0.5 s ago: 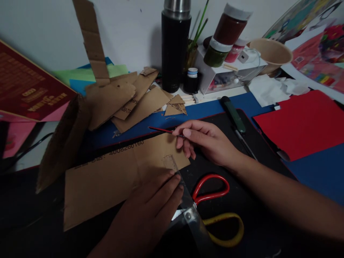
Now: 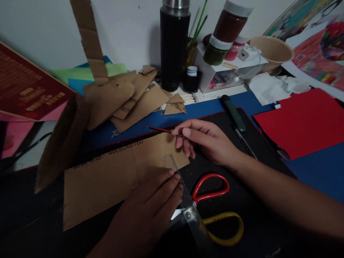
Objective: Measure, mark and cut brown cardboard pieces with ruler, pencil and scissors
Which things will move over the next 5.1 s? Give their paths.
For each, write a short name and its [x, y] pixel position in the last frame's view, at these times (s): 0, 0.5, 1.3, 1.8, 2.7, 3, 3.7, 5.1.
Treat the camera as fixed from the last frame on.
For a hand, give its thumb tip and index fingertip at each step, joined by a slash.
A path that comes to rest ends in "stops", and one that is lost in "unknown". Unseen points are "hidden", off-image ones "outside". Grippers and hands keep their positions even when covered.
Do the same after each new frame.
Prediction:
thin red pencil: [169, 131] [172, 128] [172, 133] [169, 133] [167, 134] [167, 135] [164, 132] [213, 125]
clear plastic ruler: [186, 201] [187, 204] [173, 215] [171, 209] [172, 208] [172, 208] [172, 208] [173, 214]
left hand: [172, 201]/[183, 187] [173, 197]/[183, 187] [158, 206]/[170, 196] [156, 207]/[170, 196] [158, 207]/[171, 196] [158, 209]/[171, 197] [159, 207]/[171, 196] [162, 207]/[170, 195]
right hand: [180, 129]/[173, 135] [187, 122]/[179, 129] [184, 128]/[176, 133] [182, 130]/[174, 136] [177, 134]/[172, 138] [176, 135]/[171, 140] [179, 133]/[173, 136] [186, 128]/[184, 140]

